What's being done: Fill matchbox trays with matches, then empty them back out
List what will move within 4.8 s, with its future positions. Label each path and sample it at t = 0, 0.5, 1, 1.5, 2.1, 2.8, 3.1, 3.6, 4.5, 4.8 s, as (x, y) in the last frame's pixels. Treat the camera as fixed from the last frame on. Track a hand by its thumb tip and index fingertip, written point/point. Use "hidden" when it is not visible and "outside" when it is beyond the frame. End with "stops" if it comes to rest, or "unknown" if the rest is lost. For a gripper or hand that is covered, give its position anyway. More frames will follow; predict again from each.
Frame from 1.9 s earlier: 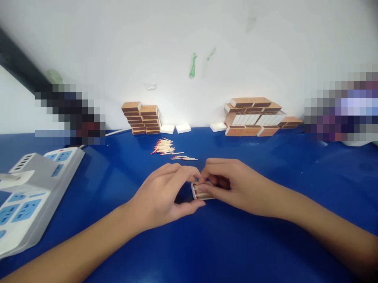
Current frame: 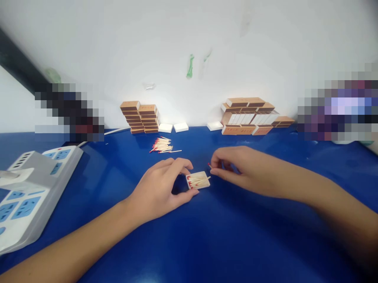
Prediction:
white matchbox tray: (198, 181) (198, 180) (199, 181) (199, 183) (205, 196) (203, 195) (202, 192) (197, 182) (196, 178) (194, 172)
small bunch of red-tipped matches: hidden hidden hidden hidden (169, 157) (170, 157) (180, 161) (196, 160) (195, 176) hidden
left hand: (196, 189)/(192, 171) (196, 191)/(193, 170) (196, 190)/(194, 171) (197, 194)/(196, 176) (202, 207)/(202, 188) (202, 205)/(201, 187) (200, 201)/(199, 184) (195, 191)/(194, 165) (194, 185)/(190, 162) (192, 181)/(186, 158)
right hand: (213, 172)/(217, 176) (208, 176)/(209, 180) (209, 175)/(210, 181) (203, 169)/(202, 173) (173, 154)/(174, 156) (172, 155)/(176, 155) (182, 160)/(184, 161) (200, 157)/(203, 161) (199, 161)/(203, 164) (192, 154)/(193, 157)

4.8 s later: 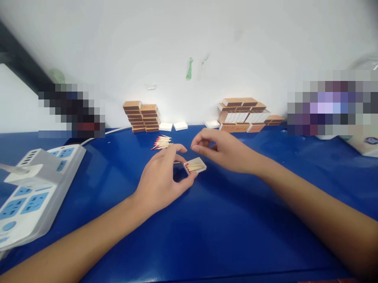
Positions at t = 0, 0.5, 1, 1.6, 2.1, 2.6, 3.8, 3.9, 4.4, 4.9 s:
white matchbox tray: (195, 166) (196, 171) (200, 179) (199, 178) (195, 172) (196, 171) (196, 174) stops
small bunch of red-tipped matches: hidden hidden (168, 145) (175, 152) (196, 155) (195, 170) (195, 174) (196, 176) (197, 176) hidden
left hand: (193, 174)/(187, 153) (194, 178)/(188, 158) (196, 184)/(194, 166) (197, 185)/(196, 168) (193, 179)/(190, 158) (194, 178)/(190, 155) (194, 180)/(195, 159) (195, 180)/(196, 160) (195, 181)/(196, 159) (195, 183)/(195, 168)
right hand: (193, 150)/(193, 152) (192, 147)/(195, 151) (176, 151)/(174, 147) (176, 152)/(180, 154) (200, 153)/(203, 157) (198, 167)/(199, 166) (197, 174)/(201, 174) (195, 173)/(199, 174) (197, 169)/(199, 172) (198, 160)/(199, 159)

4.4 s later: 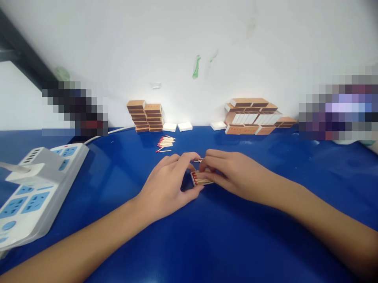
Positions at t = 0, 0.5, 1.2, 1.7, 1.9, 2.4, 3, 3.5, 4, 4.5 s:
a few red-tipped matches: (198, 160) (200, 161) (202, 161) (203, 172) (205, 174) (204, 167) (205, 167) hidden hidden hidden
left hand: (199, 184)/(201, 161) (200, 186)/(200, 170) (197, 181)/(196, 156) (199, 182)/(199, 157) (200, 182)/(200, 157) (198, 180)/(197, 156) (198, 180)/(197, 156) (198, 180)/(197, 156) (198, 181)/(197, 156) (201, 182)/(200, 160)
right hand: (202, 171)/(204, 174) (203, 161)/(203, 160) (207, 160)/(210, 163) (205, 171)/(205, 173) (209, 170)/(208, 168) (209, 169)/(210, 172) (210, 166)/(212, 169) (211, 163)/(213, 168) (210, 169)/(213, 174) (209, 170)/(209, 174)

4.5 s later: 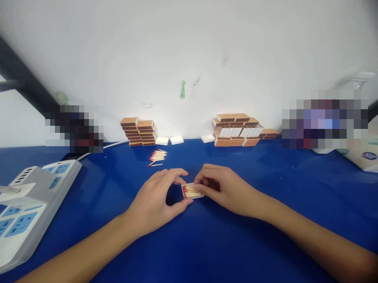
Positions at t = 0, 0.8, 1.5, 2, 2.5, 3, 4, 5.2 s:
white matchbox tray: (193, 191) (195, 202) (195, 201) (196, 197) (190, 187) (191, 190) stops
small bunch of red-tipped matches: hidden (158, 161) (161, 165) (195, 173) (198, 175) (191, 189) (193, 191) hidden
left hand: (190, 198)/(188, 177) (193, 211)/(194, 192) (193, 212)/(194, 190) (193, 205)/(195, 183) (186, 195)/(186, 173) (189, 197)/(190, 174) (191, 199)/(188, 196) (190, 200)/(190, 184)
right hand: (197, 186)/(198, 189) (160, 166)/(163, 165) (163, 166)/(168, 164) (200, 175)/(205, 179) (202, 174)/(208, 176) (197, 189)/(202, 190) (199, 185)/(204, 190) (206, 170)/(207, 173)

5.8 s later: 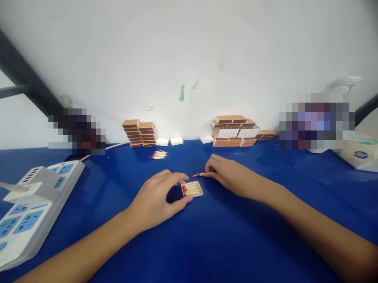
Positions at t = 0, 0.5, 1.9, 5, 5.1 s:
white matchbox tray: (192, 189) (191, 189) (192, 189) (189, 178) (188, 178)
a few red-tipped matches: (200, 175) (199, 172) (192, 187) hidden hidden
left hand: (189, 196)/(190, 179) (188, 196)/(189, 177) (189, 195)/(190, 173) (181, 184)/(183, 167) (181, 184)/(184, 168)
right hand: (206, 170)/(209, 175) (206, 170)/(206, 174) (198, 175)/(194, 175) (202, 179)/(199, 181) (203, 179)/(198, 181)

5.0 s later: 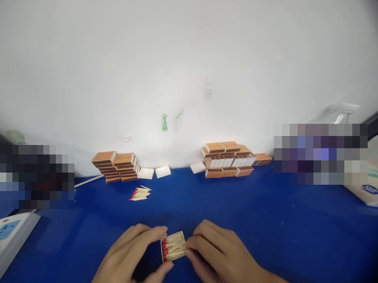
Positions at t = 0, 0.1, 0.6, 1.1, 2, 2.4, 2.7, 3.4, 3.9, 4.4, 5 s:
white matchbox tray: (174, 247) (173, 248) (173, 251) (172, 250) (170, 261) (167, 253) (167, 250) (160, 235) (165, 241) (165, 246) (165, 246)
small bunch of red-tipped matches: hidden hidden hidden hidden (139, 196) (138, 198) (138, 196) (157, 197) (166, 234) (167, 239) (165, 241)
left hand: (163, 256)/(166, 232) (164, 257)/(166, 233) (164, 262)/(166, 236) (164, 258)/(166, 234) (165, 271)/(167, 248) (162, 262)/(162, 240) (162, 261)/(162, 236) (155, 243)/(151, 219) (160, 249)/(155, 219) (162, 255)/(157, 223) (162, 254)/(157, 224)
right hand: (192, 246)/(187, 251) (192, 247)/(187, 252) (195, 244)/(189, 249) (194, 244)/(188, 249) (144, 198)/(145, 194) (134, 206)/(133, 196) (135, 200)/(140, 195) (158, 197)/(162, 198) (166, 233)/(169, 234) (171, 234)/(172, 238) (165, 239)/(167, 241)

